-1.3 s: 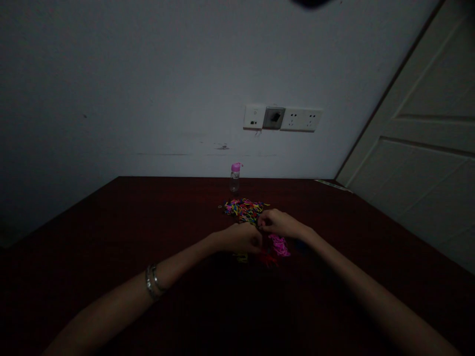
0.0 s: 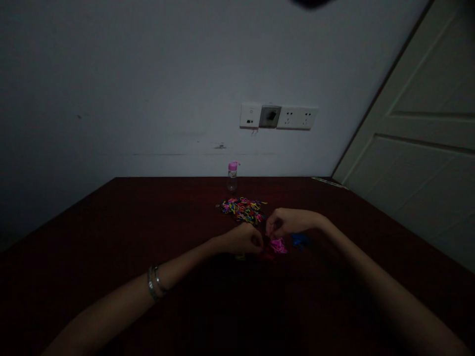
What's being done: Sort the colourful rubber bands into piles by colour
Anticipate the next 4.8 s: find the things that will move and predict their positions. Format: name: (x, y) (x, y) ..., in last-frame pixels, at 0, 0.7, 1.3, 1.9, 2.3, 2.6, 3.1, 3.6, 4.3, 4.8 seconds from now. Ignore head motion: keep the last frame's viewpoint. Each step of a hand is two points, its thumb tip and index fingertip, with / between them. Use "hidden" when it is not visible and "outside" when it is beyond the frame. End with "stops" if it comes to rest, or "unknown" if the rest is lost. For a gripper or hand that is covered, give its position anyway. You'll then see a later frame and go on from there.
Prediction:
blue rubber band: (268, 235) (264, 238) (270, 240) (294, 233) hidden hidden hidden hidden hidden hidden
yellow rubber band: hidden hidden hidden hidden hidden hidden (263, 202) (263, 201) (241, 236) hidden
left hand: (260, 252)/(262, 254) (260, 239)/(262, 240) (259, 246)/(261, 245) (263, 246)/(263, 249) (257, 239)/(257, 242) (253, 245)/(249, 250) (254, 236)/(254, 241) (217, 205)/(218, 204) (215, 207)/(216, 208) (215, 209)/(215, 209)
right hand: (277, 237)/(270, 240) (273, 238)/(267, 243) (281, 241)/(275, 245) (302, 235)/(296, 236) (292, 260)/(286, 263) (288, 262)/(278, 263) (280, 218)/(273, 217) (269, 203)/(262, 201) (251, 238)/(241, 237) (260, 222)/(252, 222)

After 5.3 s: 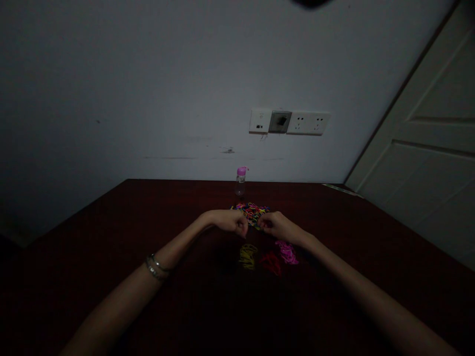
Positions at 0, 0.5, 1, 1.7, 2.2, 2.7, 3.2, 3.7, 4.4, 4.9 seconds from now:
yellow rubber band: hidden hidden hidden (262, 212) (257, 214) (262, 211) (259, 212) (260, 211) (253, 245) hidden
left hand: (241, 236)/(243, 238) (243, 223)/(242, 225) (235, 214)/(235, 217) (234, 211)/(237, 209) (259, 221)/(262, 215) (251, 218)/(254, 216) (260, 222)/(260, 222) (251, 219)/(251, 221) (241, 214)/(240, 217) (234, 215)/(236, 216)
right hand: (265, 228)/(259, 229) (260, 228)/(258, 227) (266, 226)/(259, 216) (266, 222)/(262, 211) (260, 217)/(263, 208) (264, 214)/(268, 205) (261, 213)/(265, 205) (263, 213)/(267, 205) (261, 244)/(255, 243) (263, 237)/(261, 241)

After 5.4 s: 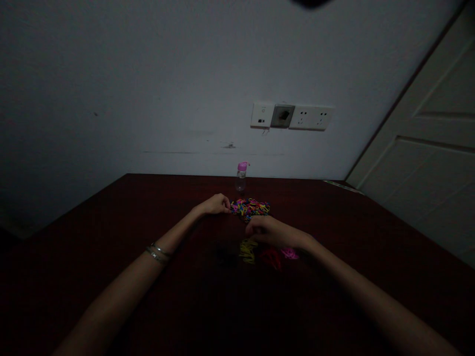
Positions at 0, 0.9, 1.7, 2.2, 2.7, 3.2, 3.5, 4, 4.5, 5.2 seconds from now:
black rubber band: hidden hidden hidden hidden (239, 214) (233, 228) (227, 241) hidden hidden hidden
black rubber band: hidden hidden hidden hidden hidden hidden hidden (244, 203) (253, 200) (227, 252)
left hand: (230, 213)/(229, 212) (218, 229)/(221, 231) (233, 219)/(236, 216) (238, 215)/(240, 214) (235, 213)/(237, 214) (221, 230)/(223, 231) (216, 237)/(220, 238) (215, 229)/(219, 231) (239, 233)/(240, 232) (238, 217)/(238, 218)
right hand: (254, 238)/(249, 236) (271, 230)/(263, 230) (238, 238)/(232, 238) (243, 220)/(242, 216) (241, 211)/(241, 213) (237, 228)/(237, 229) (230, 239)/(229, 241) (245, 204)/(245, 205) (254, 197)/(253, 199) (232, 251)/(227, 253)

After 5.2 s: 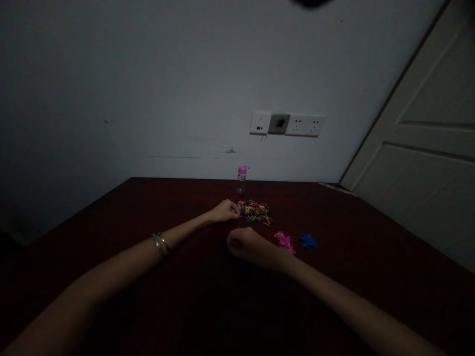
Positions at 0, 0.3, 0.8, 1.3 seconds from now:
red rubber band: (239, 215) (243, 216) (269, 245) hidden
left hand: (239, 217)/(239, 219) (247, 220)/(247, 221) (267, 243)/(269, 243) (239, 208)/(239, 210)
right hand: (234, 249)/(230, 250) (241, 240)/(240, 241) (281, 221)/(275, 218) (274, 220)/(271, 222)

